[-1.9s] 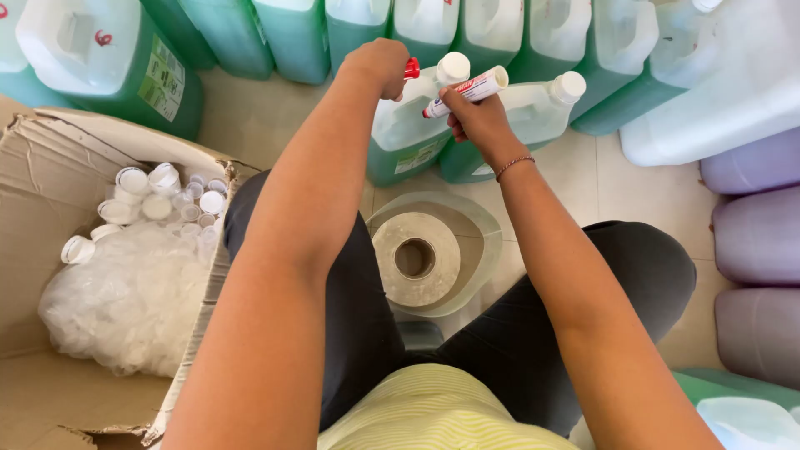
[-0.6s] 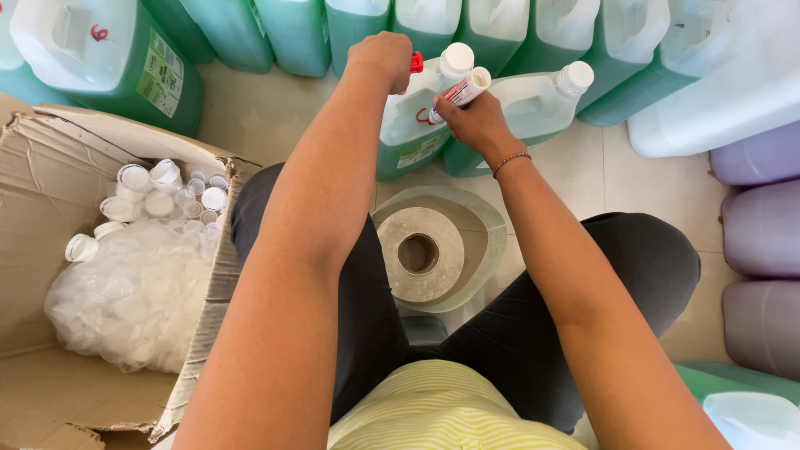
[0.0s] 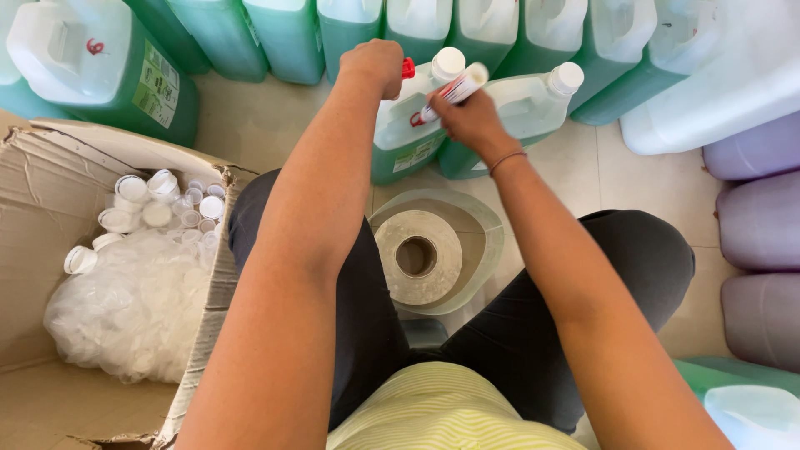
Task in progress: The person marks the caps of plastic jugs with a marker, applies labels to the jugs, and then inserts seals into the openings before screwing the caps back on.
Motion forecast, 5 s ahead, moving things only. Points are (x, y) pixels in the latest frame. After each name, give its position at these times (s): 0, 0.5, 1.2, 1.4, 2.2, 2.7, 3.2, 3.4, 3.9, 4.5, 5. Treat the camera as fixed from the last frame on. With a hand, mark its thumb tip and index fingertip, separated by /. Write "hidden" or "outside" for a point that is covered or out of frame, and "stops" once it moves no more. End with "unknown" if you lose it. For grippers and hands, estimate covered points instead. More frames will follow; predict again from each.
white marker with red tip: (450, 95) (570, 88) (563, 103) (554, 105) (556, 112) (609, 31) (602, 14) (598, 8) outside (252, 36) (224, 266)
red marker cap: (408, 69) (407, 69) (419, 69) (420, 69) (419, 66) (492, 57) (509, 53) (508, 46) (496, 23) (291, 198) (193, 282)
left hand: (389, 97)/(388, 78) (383, 96)/(382, 76) (382, 99)/(384, 82) (383, 99)/(383, 84) (382, 97)/(382, 82) (495, 85)/(485, 63) (523, 78)/(503, 64) (532, 66)/(510, 59) (507, 36)/(499, 23) (255, 73)/(229, 63) (212, 280)/(202, 282)
right hand: (432, 96)/(433, 103) (542, 96)/(550, 104) (540, 105)/(537, 110) (532, 107)/(529, 114) (532, 117)/(532, 123) (597, 13)/(567, 44) outside/(555, 27) outside/(550, 16) outside (465, 7)/(444, 31) (509, 70)/(513, 67)

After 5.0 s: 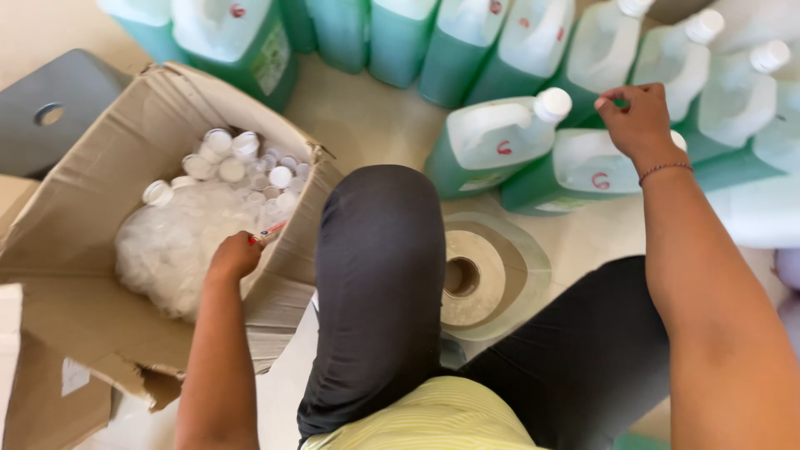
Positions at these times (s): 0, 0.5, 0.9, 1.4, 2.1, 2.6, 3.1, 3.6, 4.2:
capped jug of green liquid: (492, 146) (492, 146) (482, 146) (393, 116) (284, 74) (293, 62) (282, 65) stops
capped jug of green liquid: (579, 169) (572, 165) (572, 165) (576, 168) (571, 161) (470, 138) (368, 99) (384, 92) (373, 78)
left hand: (260, 243)/(250, 243) (456, 97)/(455, 69) (491, 135)/(486, 120) (392, 85)/(383, 67) (271, 32)/(253, 31) (276, 14)/(256, 10) (294, 6)/outside (390, 75)/(370, 53) (378, 53)/(361, 35)
right hand: (600, 106)/(604, 104) (606, 151)/(598, 131) (598, 155)/(591, 141) (601, 159)/(594, 143) (594, 159)/(585, 142) (483, 139)/(467, 127) (412, 110)/(404, 63) (394, 136)/(401, 111) (388, 126)/(397, 100)

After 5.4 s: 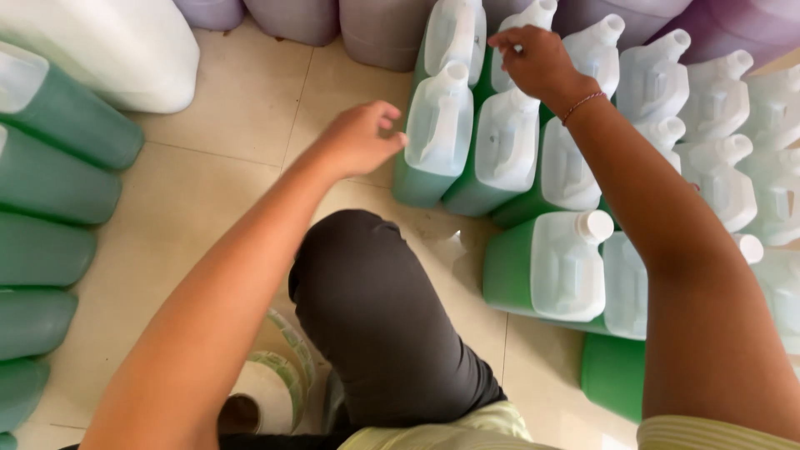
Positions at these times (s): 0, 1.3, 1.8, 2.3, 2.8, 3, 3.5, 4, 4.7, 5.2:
uncapped jug of green liquid: (435, 140) (293, 189) (105, 306) (31, 337) outside outside outside outside outside outside
uncapped jug of green liquid with black mark: (450, 44) (449, 59) (460, 70) (416, 113) (244, 179) (151, 223) (45, 285) (38, 306) (40, 373) (40, 373)
label roll with loose backing strip: (252, 402) (252, 402) (252, 402) (252, 402) (252, 402) (252, 402) (252, 402) (252, 402) (252, 402) (225, 427)
left hand: (403, 139)/(393, 113) (259, 185)/(239, 202) (55, 321)/(44, 330) (1, 349)/outside outside outside outside outside (59, 426)/outside outside
right hand: (508, 51)/(493, 42) (480, 55)/(452, 29) (487, 63)/(465, 55) (434, 85)/(412, 80) (272, 147)/(240, 134) (175, 190)/(145, 169) (74, 237)/(40, 221) (82, 234)/(33, 220) (89, 246)/(25, 221) (107, 250)/(45, 233)

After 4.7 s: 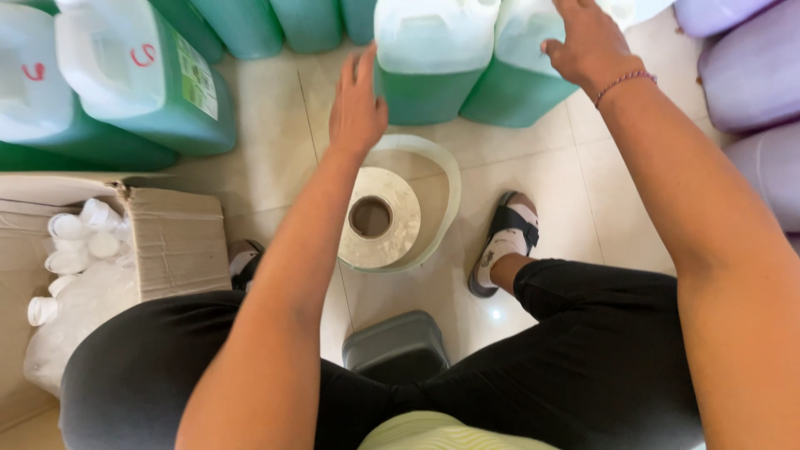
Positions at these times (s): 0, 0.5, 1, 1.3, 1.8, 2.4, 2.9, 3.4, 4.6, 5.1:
label roll with loose backing strip: (372, 217) (372, 219) (395, 221) (419, 258) (405, 231) (421, 223) (426, 220) (391, 217) (402, 230) (402, 229)
green and white sticker label: hidden hidden hidden hidden hidden (485, 76) (484, 78) (452, 64) (466, 100) (458, 109)
left hand: (374, 105)/(372, 47) (331, 187)/(338, 183) (406, 73)/(417, 82) outside outside outside (474, 31)/(492, 3) (430, 71)/(442, 4) (448, 102)/(480, 70) (434, 38)/(433, 53)
right hand: (544, 50)/outside (548, 65)/(548, 14) (533, 56)/(530, 4) (530, 31)/outside (472, 35)/outside outside outside outside (461, 52)/(471, 37) (462, 67)/(469, 61)

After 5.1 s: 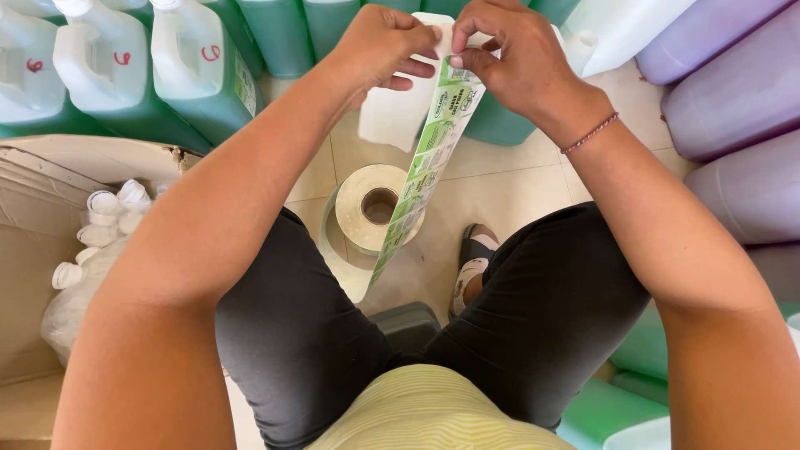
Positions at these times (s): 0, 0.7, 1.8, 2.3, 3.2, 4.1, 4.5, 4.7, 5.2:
label roll with loose backing strip: (400, 202) (352, 207) (373, 185) stops
green and white sticker label: (455, 90) (426, 61) (429, 120) (430, 115) (422, 103) (422, 99) (421, 99) (421, 99) (430, 97)
left hand: (438, 35)/(435, 50) (261, 118)/(259, 107) (402, 113)/(386, 105) (403, 105)/(398, 106) (397, 90)/(392, 88) (399, 81)/(388, 88) (390, 90)/(385, 92) (399, 96)/(399, 94) (420, 96)/(422, 96)
right hand: (459, 56)/(465, 50) (481, 13)/(484, 12) (459, 112)/(462, 109) (464, 108)/(464, 103) (455, 100)/(454, 91) (454, 98)/(453, 90) (456, 99)/(453, 90) (456, 98)/(453, 89) (459, 98)/(462, 85)

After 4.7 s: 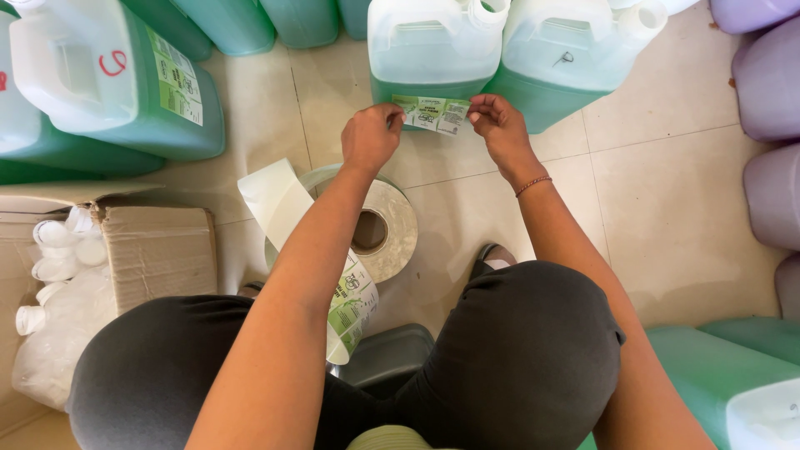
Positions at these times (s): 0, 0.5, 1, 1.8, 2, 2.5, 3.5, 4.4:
label roll with loose backing strip: (368, 231) (368, 231) (368, 231) (368, 231) (368, 231) (368, 231) (368, 231) (357, 263)
green and white sticker label: (430, 115) (441, 111) (444, 108) (430, 101) (431, 103) (412, 110) (430, 113) hidden
left hand: (399, 118)/(400, 114) (426, 117)/(429, 116) (437, 121)/(445, 111) (439, 130)/(451, 110) (412, 130)/(427, 118) (381, 130)/(394, 120) (276, 191)/(239, 172) (289, 117)/(308, 107)
right hand: (473, 117)/(470, 103) (478, 114)/(481, 97) (481, 115)/(485, 92) (473, 119)/(470, 105) (450, 123)/(441, 113) (440, 118)/(426, 119) (468, 126)/(451, 128) (369, 176)/(351, 161)

